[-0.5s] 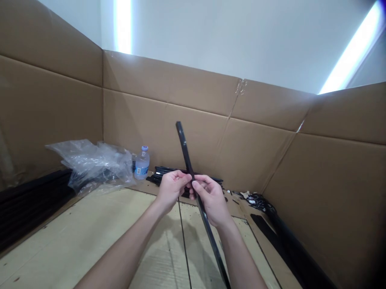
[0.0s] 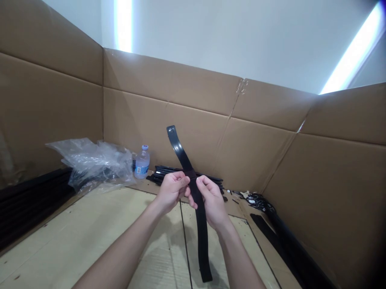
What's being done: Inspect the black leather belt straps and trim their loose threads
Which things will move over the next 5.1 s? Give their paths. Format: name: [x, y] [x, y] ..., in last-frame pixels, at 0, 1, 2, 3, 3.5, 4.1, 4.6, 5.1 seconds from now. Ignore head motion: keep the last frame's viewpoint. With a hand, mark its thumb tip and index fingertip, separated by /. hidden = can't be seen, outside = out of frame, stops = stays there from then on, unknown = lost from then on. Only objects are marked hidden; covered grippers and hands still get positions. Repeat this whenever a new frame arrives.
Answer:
curved black strap: [197, 193] [197, 185] [199, 189] [198, 191] [190, 201] [188, 203] [196, 193] [200, 187]
left hand: [192, 177]/[189, 184] [196, 179]/[189, 180] [194, 176]/[191, 183] [192, 178]/[189, 182] [183, 181]/[182, 182] [183, 177]/[182, 180] [187, 179]/[187, 182] [188, 177]/[187, 182]
right hand: [197, 180]/[194, 188] [196, 184]/[195, 177] [201, 178]/[199, 188] [200, 177]/[198, 188] [190, 185]/[188, 195] [187, 186]/[184, 196] [198, 177]/[197, 187] [201, 177]/[201, 184]

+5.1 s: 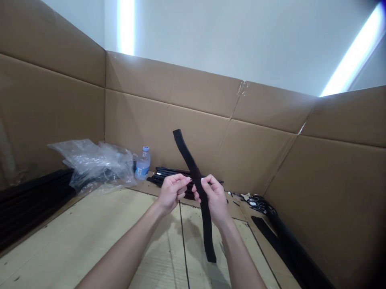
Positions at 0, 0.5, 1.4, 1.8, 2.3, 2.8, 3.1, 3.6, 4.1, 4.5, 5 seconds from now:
curved black strap: [201, 189] [199, 186] [198, 194] [198, 193] [199, 203] [201, 197] [201, 191] [197, 189] [197, 201] [191, 193] [187, 196]
thin dark cord: [184, 244] [186, 243] [186, 244] [185, 247] [187, 248] [188, 249] [187, 249] [184, 247] [183, 247] [172, 247] [171, 246]
left hand: [189, 178]/[188, 184] [194, 180]/[192, 182] [195, 183]/[189, 186] [194, 180]/[188, 184] [194, 180]/[186, 186] [194, 180]/[185, 187] [195, 178]/[185, 186] [195, 183]/[186, 186] [190, 185]/[190, 187] [183, 184]/[179, 191] [176, 183]/[172, 193]
right hand: [203, 179]/[202, 186] [199, 182]/[199, 186] [199, 183]/[199, 190] [200, 181]/[199, 189] [191, 188]/[190, 185] [202, 178]/[199, 187] [203, 178]/[201, 187] [191, 192]/[192, 186] [196, 196]/[188, 201] [196, 191]/[198, 209] [188, 197]/[192, 202]

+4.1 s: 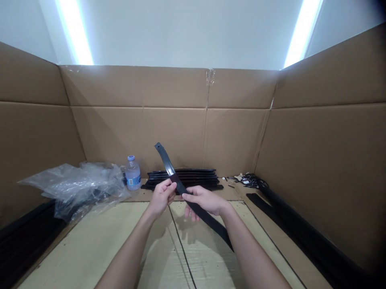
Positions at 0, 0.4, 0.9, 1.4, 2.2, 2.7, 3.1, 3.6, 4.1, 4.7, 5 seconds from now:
curved black strap: [187, 197] [182, 191] [179, 195] [184, 220] [181, 242] [184, 248] [185, 251] [184, 257] [181, 247] [179, 248] [185, 258]
thin dark cord: [181, 245] [173, 247] [172, 246] [167, 260] outside outside outside outside outside outside outside
left hand: [177, 184]/[178, 185] [173, 184]/[172, 192] [167, 185]/[165, 196] [167, 198]/[162, 210] [172, 226]/[166, 238] [175, 233]/[169, 241] [175, 236]/[170, 240] [168, 227]/[163, 241] [169, 228]/[165, 241] [167, 226]/[164, 242] [169, 229]/[163, 246]
right hand: [184, 193]/[180, 200] [186, 188]/[191, 204] [179, 195]/[184, 199] [178, 224]/[185, 219] [180, 252]/[188, 259] [181, 257]/[190, 253] [184, 255]/[187, 255] [183, 270]/[187, 268] [189, 258]/[189, 255] [186, 255]/[187, 257] [184, 273]/[187, 274]

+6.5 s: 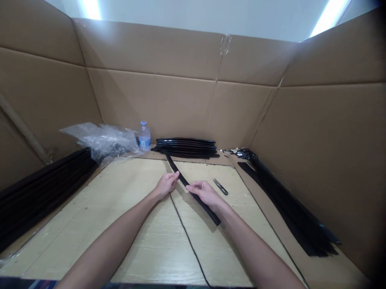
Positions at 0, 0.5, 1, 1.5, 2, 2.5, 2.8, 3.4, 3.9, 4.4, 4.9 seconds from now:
left hand: [179, 172]/[173, 182] [180, 173]/[174, 182] [180, 173]/[173, 183] [182, 175]/[175, 184] [181, 175]/[174, 185] [181, 174]/[173, 184] [182, 177]/[175, 186] [182, 176]/[175, 186] [181, 176]/[174, 185] [183, 177]/[176, 185] [184, 179]/[178, 187]
right hand: [186, 187]/[189, 192] [187, 183]/[191, 185] [189, 179]/[192, 184] [186, 187]/[191, 190] [186, 187]/[188, 182] [188, 181]/[190, 184] [184, 191]/[187, 188] [185, 187]/[186, 186] [185, 185]/[186, 186] [188, 182]/[190, 183] [190, 180]/[192, 184]

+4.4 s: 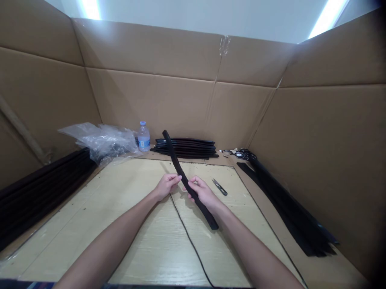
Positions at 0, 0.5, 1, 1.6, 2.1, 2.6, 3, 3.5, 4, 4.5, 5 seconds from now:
curved black strap: [186, 182] [190, 185] stops
thin dark cord: [191, 240] [192, 240] [191, 241] [192, 240] [192, 240] [195, 242] [198, 243] [198, 243] [200, 245] [199, 245] [203, 247]
left hand: [182, 178]/[176, 185] [183, 180]/[177, 188] [185, 181]/[180, 190] [186, 181]/[182, 189] [186, 180]/[181, 188] [190, 181]/[189, 189] stops
right hand: [187, 182]/[189, 184] [189, 180]/[191, 184] [184, 188]/[189, 187] [186, 186]/[186, 186] [185, 186]/[184, 182] [189, 180]/[192, 185] [191, 178]/[193, 190] [190, 181]/[188, 191] [191, 178]/[192, 192] stops

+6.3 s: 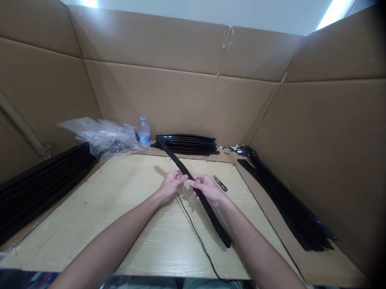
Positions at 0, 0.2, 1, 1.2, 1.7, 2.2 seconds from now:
curved black strap: [194, 184] [196, 186] [188, 184] [185, 184] [180, 175] [183, 174]
thin dark cord: [198, 238] [197, 238] [192, 233] [190, 232] [190, 232] [193, 235]
left hand: [188, 176]/[187, 178] [189, 177]/[189, 179] [178, 169]/[172, 178] [175, 167]/[169, 175] stops
right hand: [188, 181]/[192, 183] [187, 184]/[196, 182] [187, 188]/[185, 188] [190, 191]/[187, 186] [189, 187]/[187, 181] [191, 179]/[189, 181]

